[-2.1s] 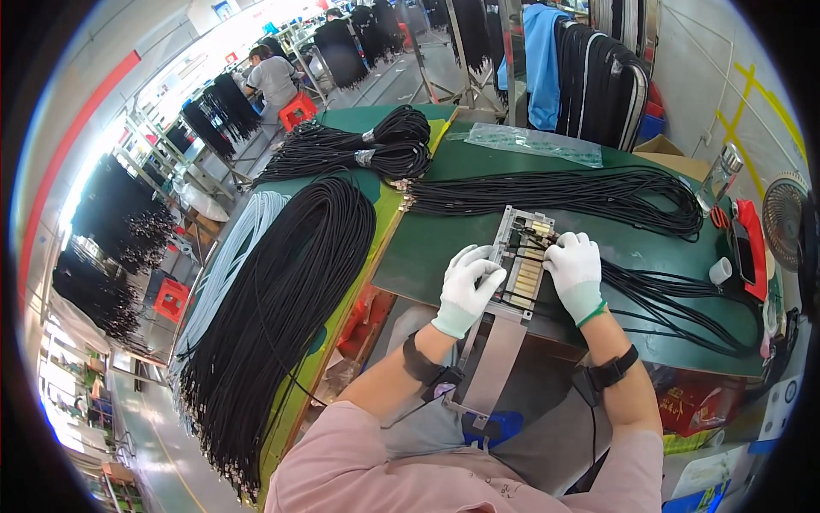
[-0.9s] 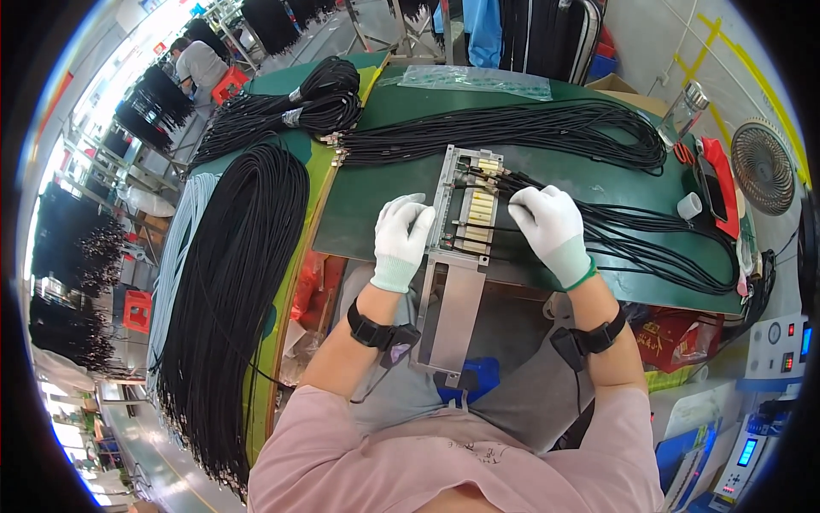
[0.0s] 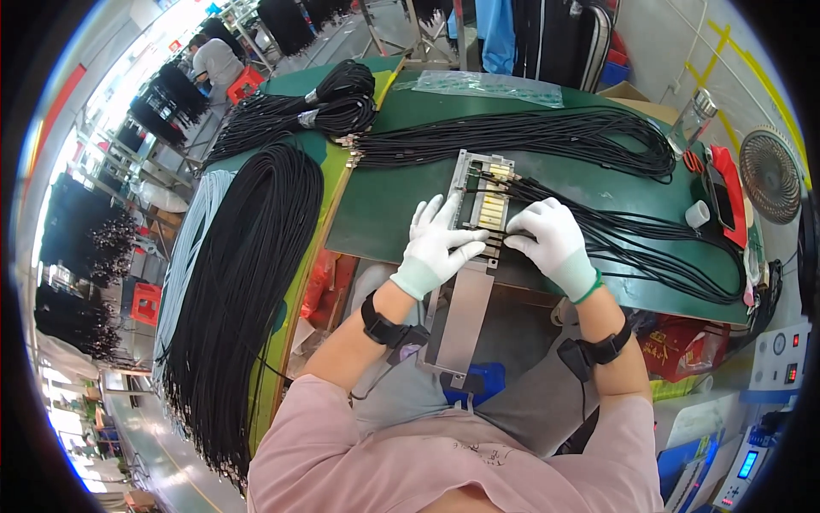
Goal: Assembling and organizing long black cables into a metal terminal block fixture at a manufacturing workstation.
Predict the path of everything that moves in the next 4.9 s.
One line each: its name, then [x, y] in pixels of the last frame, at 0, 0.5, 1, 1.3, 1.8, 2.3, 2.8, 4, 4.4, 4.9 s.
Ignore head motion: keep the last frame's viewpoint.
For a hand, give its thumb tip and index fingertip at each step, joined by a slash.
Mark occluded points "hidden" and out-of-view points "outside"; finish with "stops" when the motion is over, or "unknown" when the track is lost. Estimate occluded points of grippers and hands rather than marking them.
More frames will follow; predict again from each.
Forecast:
bunch of long black cables with metal plugs: [647, 245] [632, 255] [623, 243] [612, 234] [648, 248] stops
left hand: [477, 250]/[480, 231] [488, 245]/[487, 231] [476, 223]/[465, 219] [465, 222]/[458, 220] [439, 211]/[439, 210] [470, 228]/[471, 213] [481, 238]/[481, 223] [441, 201]/[438, 201] [433, 203]/[436, 200] [434, 201]/[438, 201]
right hand: [511, 237]/[515, 231] [516, 242]/[518, 233] [520, 229]/[523, 222] [484, 235]/[486, 226] [515, 228]/[520, 224] [509, 231]/[514, 226] [524, 198]/[529, 192] [514, 220]/[517, 216] [519, 220]/[522, 216] [515, 214]/[526, 219]

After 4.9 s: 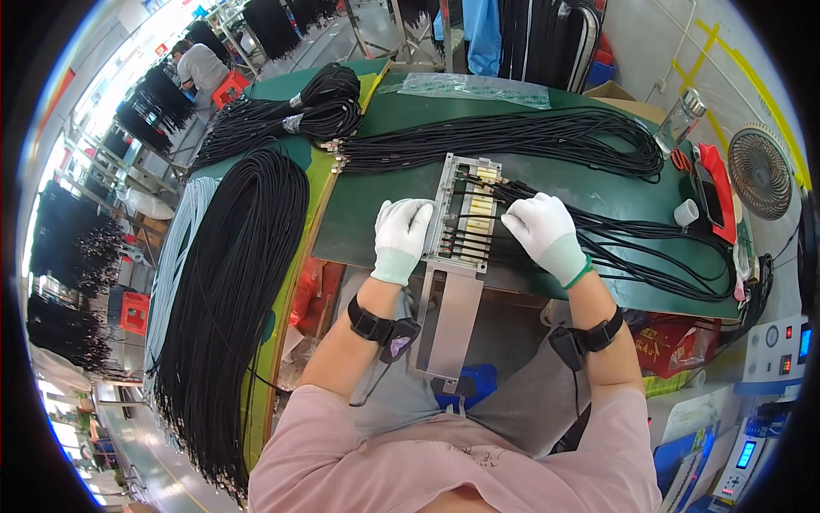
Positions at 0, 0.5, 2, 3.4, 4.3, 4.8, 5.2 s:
left hand: [424, 207]/[429, 207] [443, 218]/[446, 211] [444, 218]/[441, 219] [472, 234]/[474, 218] [456, 208]/[452, 204] [426, 194]/[427, 194] [425, 196]/[429, 196]
right hand: [506, 220]/[517, 224] [499, 232]/[510, 235] [482, 232]/[487, 222] [512, 204]/[517, 198] [477, 216]/[480, 210] [507, 210]/[512, 209] [518, 212]/[521, 215]

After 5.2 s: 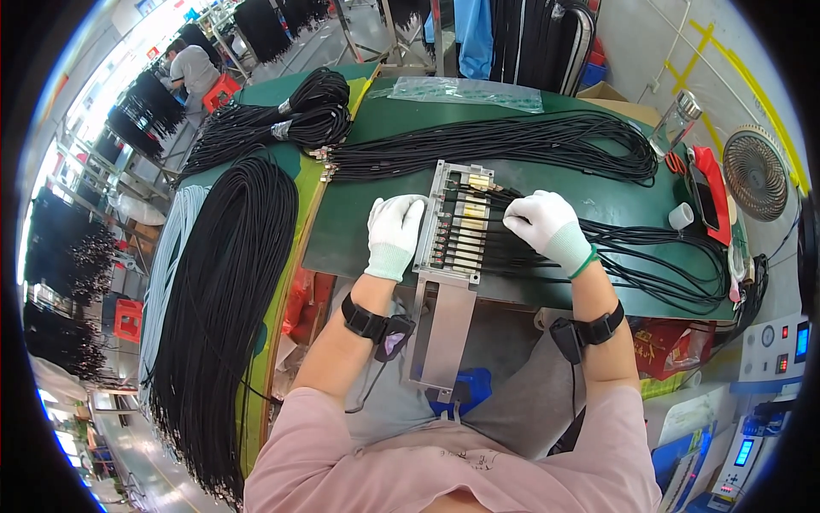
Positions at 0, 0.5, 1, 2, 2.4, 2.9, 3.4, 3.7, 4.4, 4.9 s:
left hand: [416, 203]/[421, 203] [462, 234]/[465, 216] [436, 202]/[429, 191] [450, 220]/[448, 216] [456, 222]/[451, 219] [450, 217]/[449, 225] [429, 205]/[429, 216] [428, 205]/[426, 201] [463, 227]/[465, 208] [454, 207]/[451, 200]
right hand: [511, 218]/[515, 221] [502, 219]/[507, 218] [501, 210]/[504, 204] [468, 230]/[473, 218] [463, 230]/[467, 222] [464, 231]/[467, 221] [487, 217]/[490, 215] [494, 211]/[499, 209] [490, 214]/[496, 211] [515, 190]/[521, 185]

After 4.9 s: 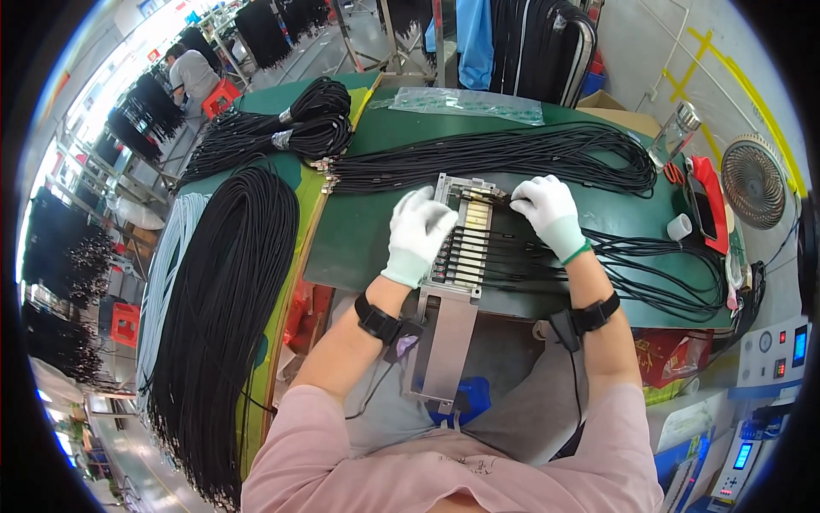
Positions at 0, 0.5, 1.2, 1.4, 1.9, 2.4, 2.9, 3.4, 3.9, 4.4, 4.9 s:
left hand: [453, 223]/[450, 216] [438, 214]/[437, 209] [456, 226]/[457, 211] [468, 237]/[471, 218] [450, 211]/[442, 207] [439, 207]/[435, 208] [439, 208]/[436, 204] [429, 206]/[431, 202] [428, 207]/[432, 202] [468, 233]/[470, 216] [470, 238]/[471, 223]
right hand: [513, 205]/[519, 201] [490, 227]/[489, 218] [500, 228]/[503, 224] [501, 216]/[506, 212] [506, 214]/[511, 208] [499, 221]/[500, 212] [495, 224]/[496, 217] [502, 217]/[501, 212] [500, 215]/[498, 214] [502, 211]/[506, 208] [501, 219]/[506, 212]

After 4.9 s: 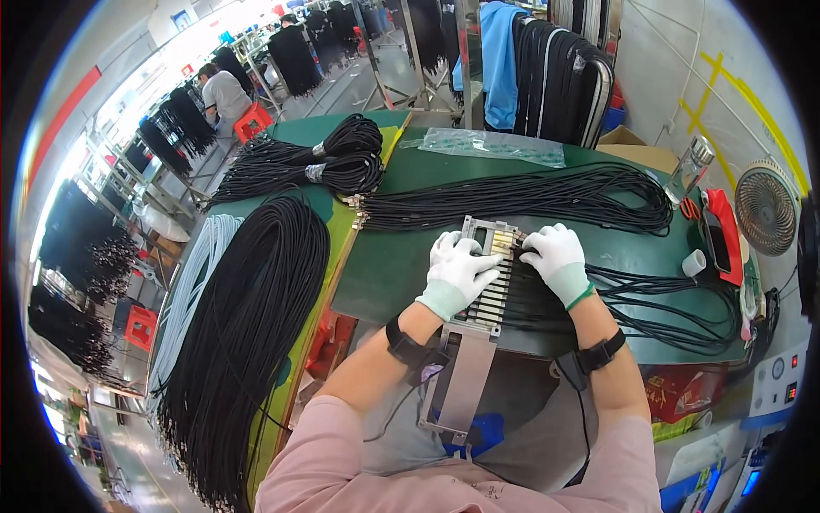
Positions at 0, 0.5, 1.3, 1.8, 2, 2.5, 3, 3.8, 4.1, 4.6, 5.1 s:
left hand: [495, 275]/[496, 260] [487, 261]/[482, 257] [458, 241]/[456, 239] [469, 249]/[469, 240] [495, 271]/[498, 251] [496, 275]/[499, 257] [489, 256]/[480, 251] [458, 240]/[457, 236] [458, 241]/[459, 237] [468, 246]/[469, 236] [494, 272]/[494, 253]
right hand: [525, 257]/[530, 251] [517, 255]/[522, 250] [523, 251]/[524, 247] [525, 258]/[526, 256] [526, 256]/[528, 254] [531, 250]/[535, 241] [499, 260]/[501, 253] [523, 249]/[526, 247] [523, 247]/[524, 245] [518, 251]/[518, 251] [524, 247]/[529, 242]

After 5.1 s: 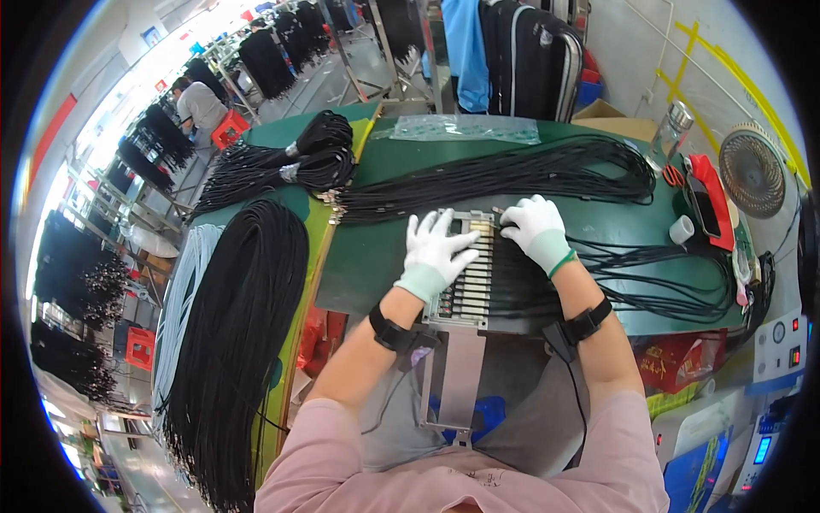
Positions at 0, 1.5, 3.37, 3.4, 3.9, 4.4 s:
left hand: [474, 255]/[473, 236] [435, 220]/[433, 219] [474, 243]/[470, 223] [472, 239]/[468, 221] [435, 213]/[431, 216] [435, 218]/[434, 215]

